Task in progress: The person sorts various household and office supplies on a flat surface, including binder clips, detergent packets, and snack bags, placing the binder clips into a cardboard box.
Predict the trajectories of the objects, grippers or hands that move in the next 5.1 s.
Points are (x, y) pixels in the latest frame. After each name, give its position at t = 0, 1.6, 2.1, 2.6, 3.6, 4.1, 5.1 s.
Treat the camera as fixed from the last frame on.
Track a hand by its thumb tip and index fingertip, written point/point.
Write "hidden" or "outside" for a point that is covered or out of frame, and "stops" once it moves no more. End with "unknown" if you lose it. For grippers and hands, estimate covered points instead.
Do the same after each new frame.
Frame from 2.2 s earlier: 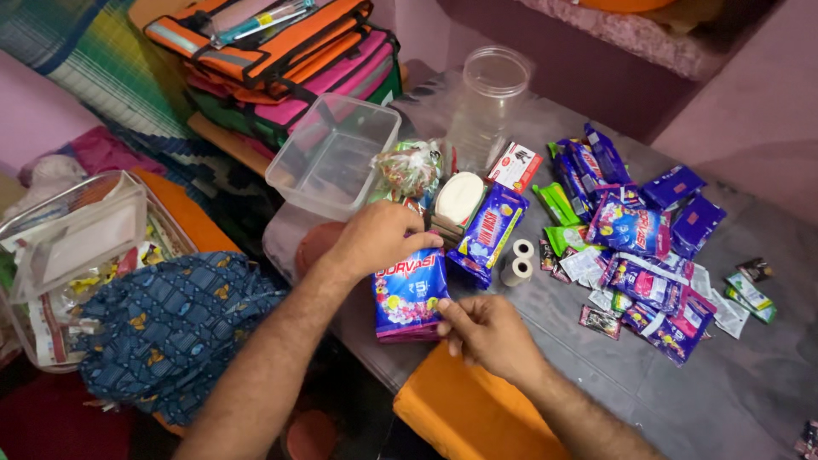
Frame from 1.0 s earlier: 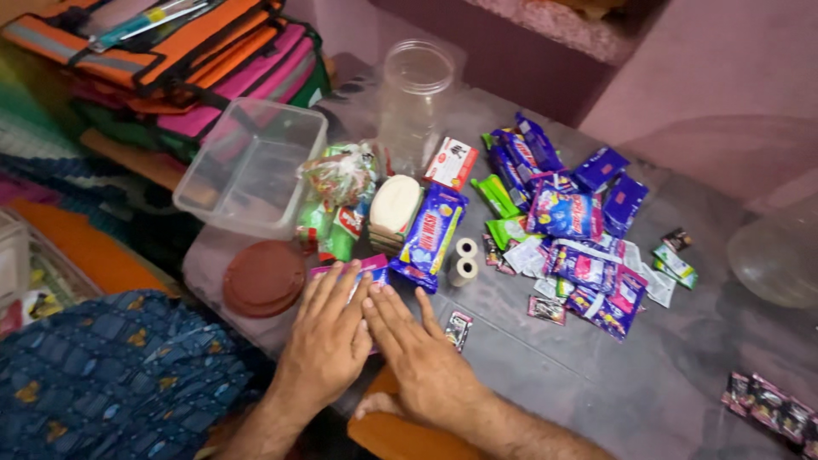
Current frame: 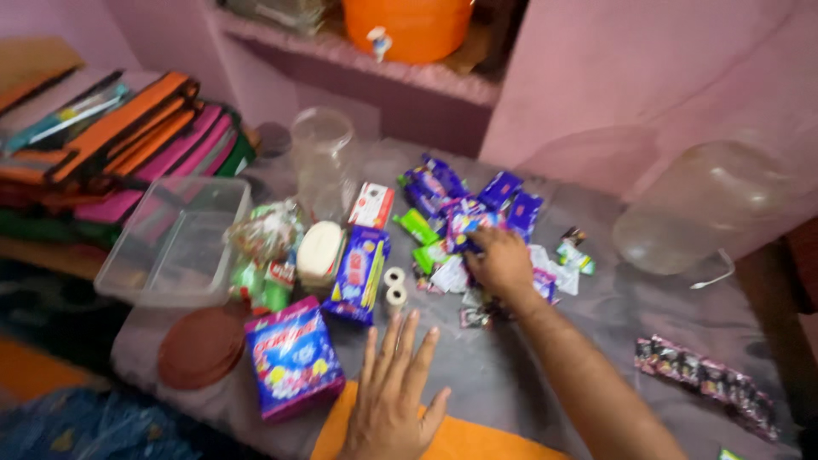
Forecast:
blue and pink Oorvasi detergent packet: (473, 227) hidden (487, 341) (489, 365) (436, 387) (422, 390) (274, 375)
left hand: (445, 392)/(430, 328) (458, 305)/(452, 301) (463, 297)/(462, 298) (451, 361)/(466, 366) (388, 371)/(433, 372) (403, 390)/(414, 367) (232, 383)/(232, 353)

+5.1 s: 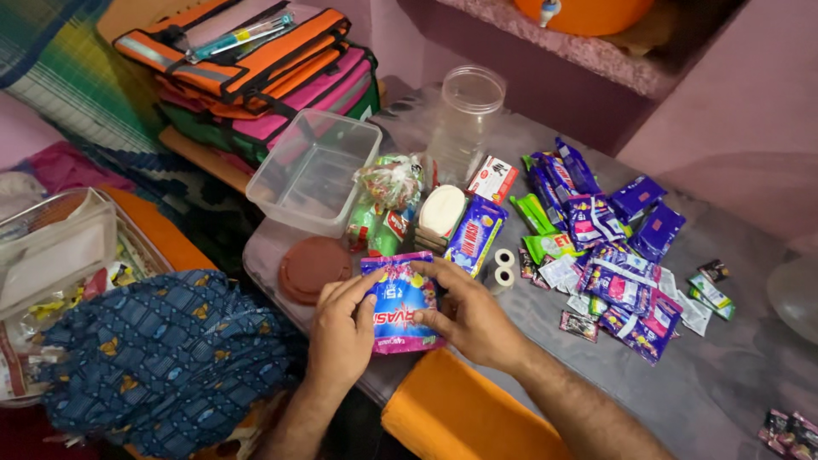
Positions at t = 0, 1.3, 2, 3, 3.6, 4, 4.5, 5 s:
blue and pink Oorvasi detergent packet: (620, 277) (620, 277) (620, 277) (595, 337) (573, 388) (572, 409) (576, 392) (583, 391)
left hand: (373, 296)/(380, 269) (391, 310)/(394, 264) (479, 358)/(485, 312) (561, 364)/(545, 317) (577, 376)/(577, 372) (581, 383)/(576, 386) (571, 370)/(575, 374) (586, 401)/(578, 368)
right hand: (416, 316)/(413, 266) (408, 329)/(408, 272) (583, 295)/(597, 257) (636, 322)/(621, 326) (620, 378)/(609, 382) (619, 381)/(599, 395) (620, 388)/(610, 377) (615, 405)/(630, 348)

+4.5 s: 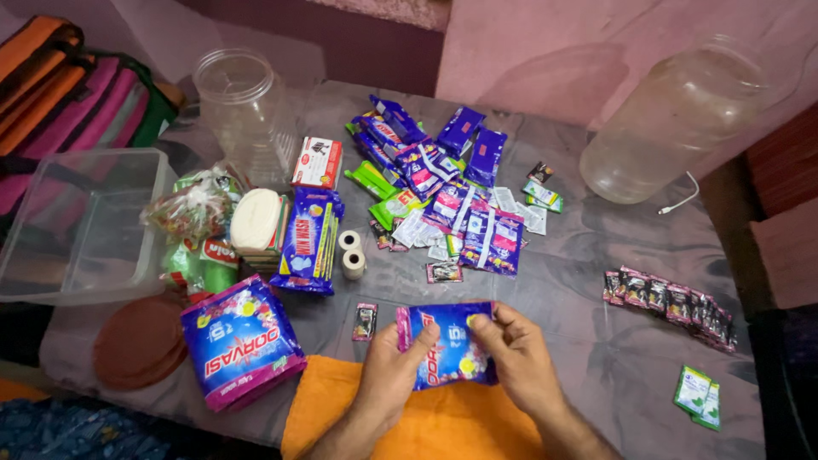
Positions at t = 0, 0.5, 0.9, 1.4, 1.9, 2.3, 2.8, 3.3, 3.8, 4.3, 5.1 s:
blue and pink Oorvasi detergent packet: (446, 344) (445, 344) (379, 356) (218, 338) (222, 328) (221, 330) (228, 336) stops
blue and pink Oorvasi detergent packet: (493, 240) (493, 240) (493, 240) (493, 240) (493, 240) (493, 240) (493, 240) (493, 240) (473, 235) (488, 255) (424, 310)
left hand: (432, 328)/(441, 327) (448, 353)/(438, 322) (364, 378)/(330, 300) (195, 319)/(148, 283) (241, 350)/(218, 306) (242, 351)/(214, 306) (242, 351)/(215, 306) (269, 356)/(226, 311) (388, 372)/(380, 333) (413, 351)/(400, 315) (407, 320)/(417, 316)
right hand: (477, 324)/(469, 316) (471, 345)/(470, 285) (427, 357)/(415, 323) (268, 352)/(263, 333) (246, 396)/(234, 306) (255, 422)/(239, 307) (255, 417)/(237, 306) (356, 293)/(359, 233) (466, 266)/(474, 212) (523, 251)/(491, 243) (463, 318)/(454, 318)

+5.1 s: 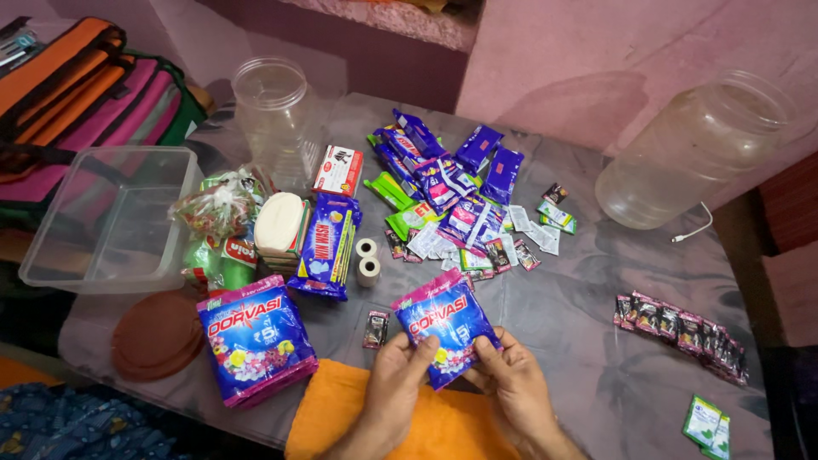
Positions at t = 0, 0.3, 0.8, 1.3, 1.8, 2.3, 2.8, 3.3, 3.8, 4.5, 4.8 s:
blue and pink Oorvasi detergent packet: (445, 327) (444, 332) (453, 346) (404, 367) (362, 351) (256, 327) stops
left hand: (428, 336)/(437, 333) (427, 334)/(438, 332) (449, 381)/(436, 327) (397, 395)/(389, 333) (355, 374)/(347, 327) (251, 347)/(226, 312) (254, 341)/(232, 292) (264, 339)/(241, 296) (263, 343)/(239, 295) (402, 373)/(402, 342) (419, 370)/(417, 339)
right hand: (483, 339)/(473, 338) (472, 356)/(479, 335) (475, 368)/(475, 326) (419, 397)/(429, 309) (390, 385)/(395, 312) (291, 339)/(291, 295) (281, 342)/(263, 297) (291, 341)/(266, 293) (316, 427)/(285, 387) (369, 456)/(351, 420) (402, 422)/(386, 389)

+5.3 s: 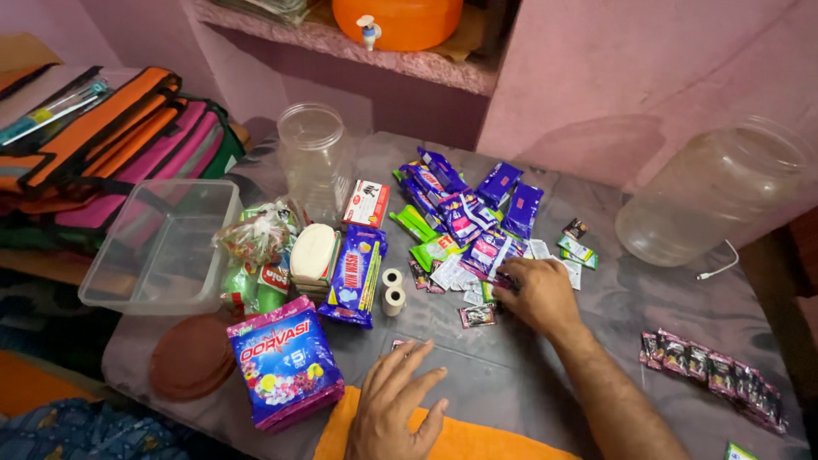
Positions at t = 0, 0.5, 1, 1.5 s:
blue and pink Oorvasi detergent packet: (492, 253) (520, 275) (492, 351) (487, 388)
left hand: (440, 403)/(439, 371) (463, 396)/(448, 354) (468, 359)/(476, 352) (496, 378)/(488, 351)
right hand: (496, 288)/(502, 270) (538, 258)/(536, 258) (552, 357)/(540, 351) (520, 378)/(511, 369)

